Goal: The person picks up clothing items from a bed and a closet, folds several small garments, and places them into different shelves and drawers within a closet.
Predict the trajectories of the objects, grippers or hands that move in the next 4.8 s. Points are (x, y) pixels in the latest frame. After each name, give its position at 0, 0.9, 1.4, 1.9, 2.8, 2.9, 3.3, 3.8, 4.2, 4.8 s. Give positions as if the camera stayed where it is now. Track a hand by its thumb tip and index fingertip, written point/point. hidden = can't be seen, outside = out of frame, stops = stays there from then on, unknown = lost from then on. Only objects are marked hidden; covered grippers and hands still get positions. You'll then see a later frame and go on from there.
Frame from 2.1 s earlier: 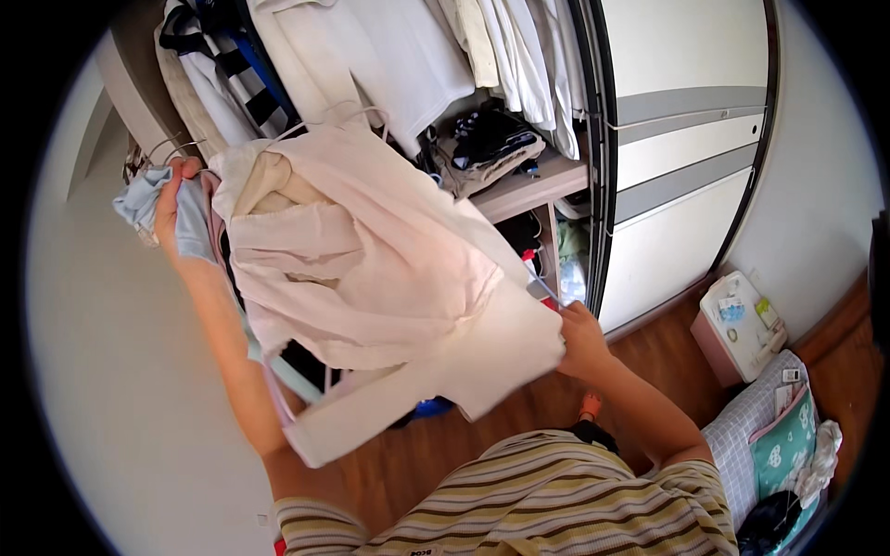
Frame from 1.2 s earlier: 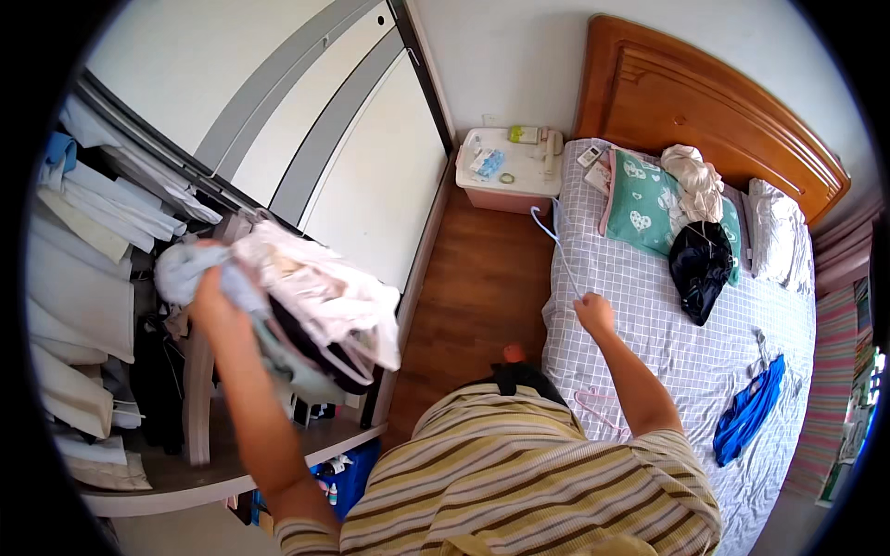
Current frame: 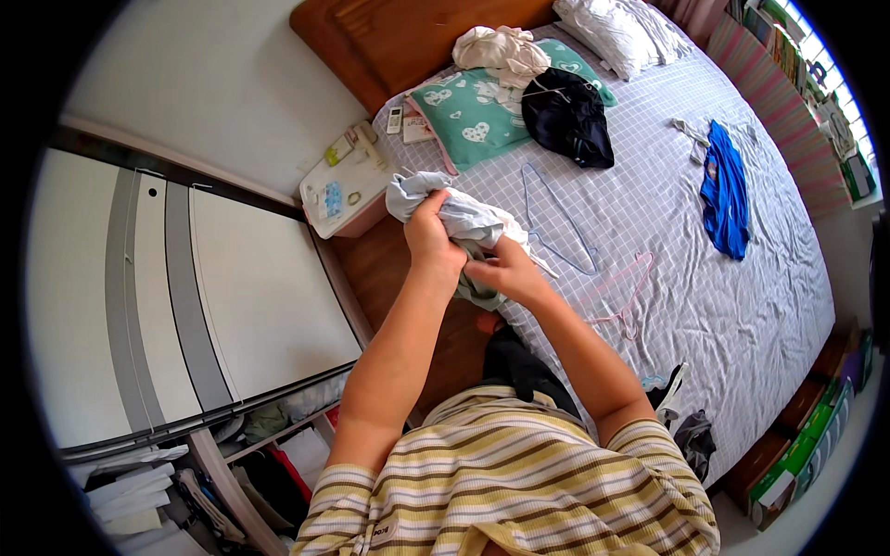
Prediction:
bunch of cream, pink and black camisoles on hangers: (510, 239) (531, 231) (498, 231) (400, 213) (376, 499) (374, 520) outside outside outside outside
sage green underwear: (480, 282) (581, 230) (646, 244) (480, 252) (294, 492) (286, 528) outside outside outside outside
pale blue-grey underwear: (438, 206) (529, 189) (640, 214) (445, 235) (273, 509) (288, 537) outside outside outside outside
left hand: (441, 189)/(441, 184) (484, 194)/(493, 193) (463, 190)/(463, 194) (362, 217)/(365, 217) (274, 480)/(261, 473) (280, 517)/(270, 512) outside outside outside outside
right hand: (473, 263)/(468, 239) (582, 201)/(583, 193) (684, 201)/(672, 191) (483, 148)/(479, 167) (230, 517)/(232, 509) outside/(239, 551) unknown

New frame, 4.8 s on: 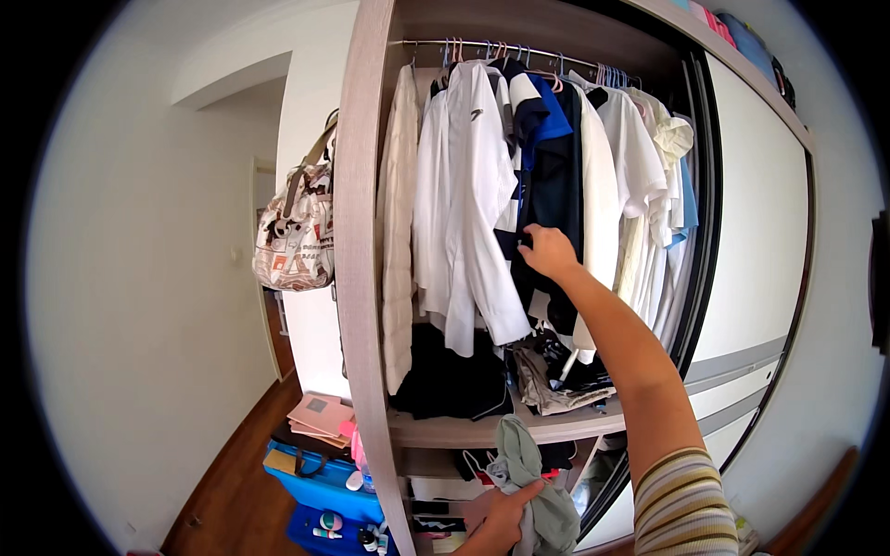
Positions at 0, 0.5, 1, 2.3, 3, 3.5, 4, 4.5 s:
bunch of cream, pink and black camisoles on hangers: (480, 509) (515, 541) outside (762, 510) (786, 466) (779, 427) (784, 468) (778, 455)
sage green underwear: (535, 482) (517, 488) (559, 498) (787, 490) (785, 446) (784, 446) (778, 452) (772, 441)
pale blue-grey underwear: (501, 475) (489, 484) (530, 506) (768, 466) (773, 433) (772, 437) (767, 442) (760, 431)
white sliding door with grey stripes and round hole: (734, 385) (734, 385) (734, 385) (734, 385) (721, 388) (719, 390) (698, 398) (689, 408)
white long-sleeved shirt: (476, 208) (413, 190) (413, 256) hidden hidden hidden hidden hidden
left hand: (538, 486)/(538, 480) (524, 498)/(518, 490) (563, 491)/(560, 477) (774, 467)/(772, 465) (781, 441)/(777, 437) (780, 443)/(774, 441) (775, 448)/(771, 445) (768, 436)/(762, 433)
right hand: (522, 250)/(530, 231) (402, 241)/(401, 240) (584, 415)/(576, 407) (816, 490)/(811, 490) (777, 374)/(778, 365) (770, 368)/(765, 361) (753, 385)/(750, 377) (752, 402)/(747, 393)

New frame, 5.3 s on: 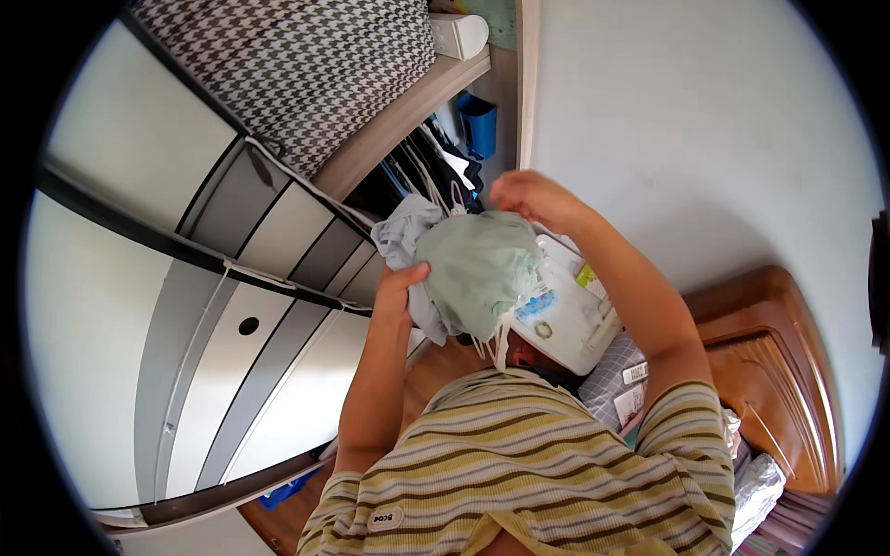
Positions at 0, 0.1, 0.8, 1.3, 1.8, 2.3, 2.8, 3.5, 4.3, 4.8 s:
bunch of cream, pink and black camisoles on hangers: (494, 345) (479, 350) (474, 342) (457, 334) (498, 311) (476, 306) (447, 293) (493, 305) (496, 343) (509, 335)
sage green underwear: (481, 270) (473, 281) (482, 263) (484, 260) (532, 245) (550, 235) (508, 238) (501, 175) (447, 271) (459, 270)
pale blue-grey underwear: (409, 243) (407, 249) (419, 266) (429, 265) (464, 249) (484, 230) (424, 209) (496, 274) (468, 333) (473, 324)
left hand: (426, 268)/(424, 231) (427, 274)/(425, 239) (434, 261)/(435, 247) (455, 276)/(448, 242) (483, 264)/(481, 233) (493, 274)/(495, 234) (434, 234)/(435, 188) (465, 229)/(474, 225) (487, 260)/(487, 242) (450, 241)/(465, 231)
right hand: (495, 201)/(501, 213) (483, 238)/(496, 247) (497, 236)/(478, 217) (481, 252)/(470, 225) (526, 218)/(492, 209) (600, 174)/(581, 157) (586, 212)/(577, 217) (504, 213)/(490, 210) (489, 298)/(485, 280) (505, 274)/(510, 268)

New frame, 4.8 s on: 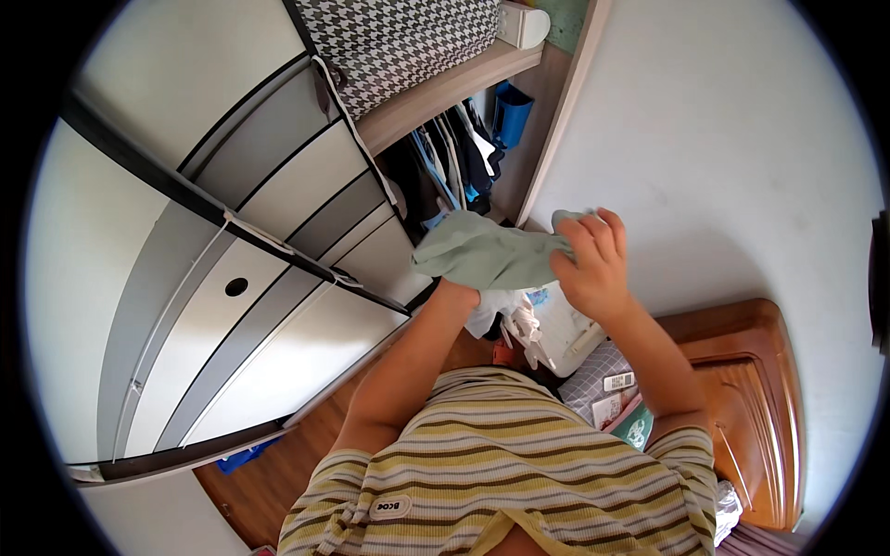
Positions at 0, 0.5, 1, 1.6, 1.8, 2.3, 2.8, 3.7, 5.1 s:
bunch of cream, pink and black camisoles on hangers: (524, 327) (526, 333) (532, 327) (550, 300) (549, 289) (546, 215) (520, 218) (523, 215) (523, 159)
sage green underwear: (492, 253) (493, 238) (498, 251) (549, 214) (561, 207) (556, 117) (534, 26) stops
pale blue-grey underwear: (488, 311) (502, 318) (509, 301) (515, 290) (513, 276) (506, 206) (484, 217) (486, 209) (474, 144)
white storage box lid: (534, 28) (534, 28) (534, 28) (534, 28) (534, 28) (534, 28) (527, 32) (514, 38) (530, 32)
left hand: (479, 223)/(494, 215) (487, 219)/(514, 209) (533, 247)/(546, 250) (551, 265)/(547, 268) (533, 216)/(535, 223) (509, 184)/(512, 198) (494, 200)/(497, 206) (495, 191)/(496, 200) (478, 146)/(483, 144)
right hand: (552, 263)/(559, 257) (530, 282)/(504, 266) (521, 250)/(504, 241) (552, 216)/(536, 193) (565, 217)/(547, 178) (554, 135)/(554, 112) (533, 40)/(535, 27) (527, 28)/(516, 38) (524, 40)/(514, 43)

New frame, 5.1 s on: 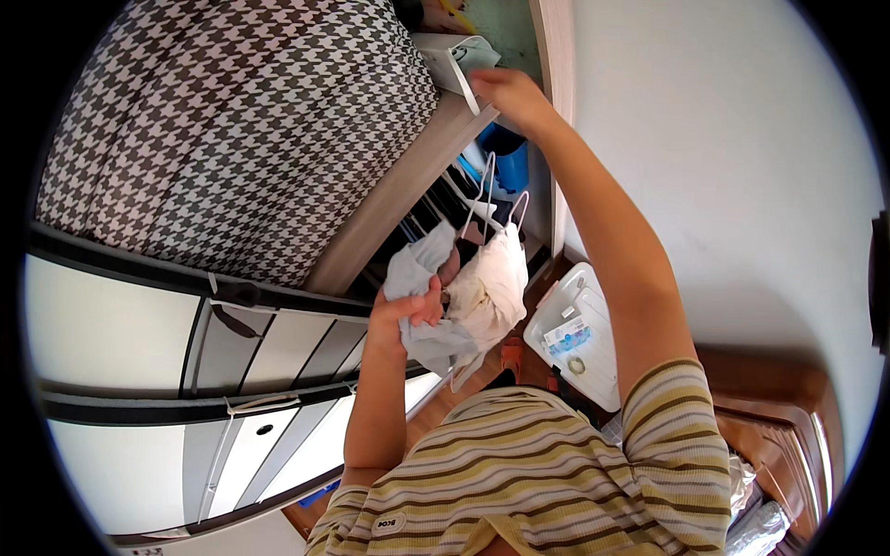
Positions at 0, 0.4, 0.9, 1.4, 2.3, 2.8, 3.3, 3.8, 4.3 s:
bunch of cream, pink and black camisoles on hangers: (487, 292) (512, 271) (527, 359) (524, 348) (535, 353) (564, 350) (504, 375) (496, 351) (523, 352)
pale blue-grey underwear: (423, 292) (470, 293) (536, 310) (560, 345) (604, 269) (532, 344) (562, 317) (556, 315) (578, 296)
left hand: (422, 300)/(439, 280) (463, 276)/(479, 248) (479, 307)/(480, 268) (500, 298)/(506, 296) (529, 290)/(548, 277) (480, 282)/(512, 281) (484, 303)/(477, 283) (466, 294)/(446, 268) (472, 282)/(505, 278)
right hand: (482, 84)/(474, 89) (486, 302)/(494, 287) (574, 273)/(558, 288) (575, 246)/(552, 266) (686, 233)/(639, 215) (631, 313)/(590, 313) (642, 298)/(644, 290) (639, 283)/(630, 270) (563, 271)/(541, 223)

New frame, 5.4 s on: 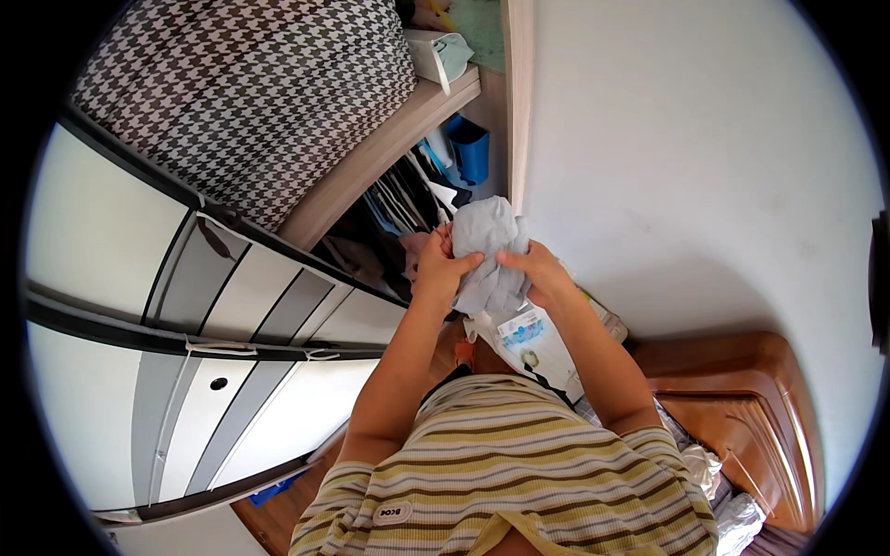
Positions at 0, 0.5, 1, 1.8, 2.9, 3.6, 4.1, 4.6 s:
bunch of cream, pink and black camisoles on hangers: (476, 322) (482, 306) (479, 301) (471, 224) (439, 208) (498, 257) (528, 379) (479, 499)
left hand: (484, 255)/(464, 224) (451, 245)/(461, 231) (470, 254)/(460, 238) (407, 220)/(434, 213) (404, 225)/(437, 216) (443, 217)/(459, 236) (507, 304)/(472, 336) (518, 457)/(475, 448)
right hand: (500, 253)/(492, 239) (498, 251)/(492, 245) (495, 251)/(489, 246) (470, 138)/(471, 127) (464, 130)/(467, 127) (527, 270)/(525, 262) (589, 335)/(592, 328) (584, 489)/(585, 491)

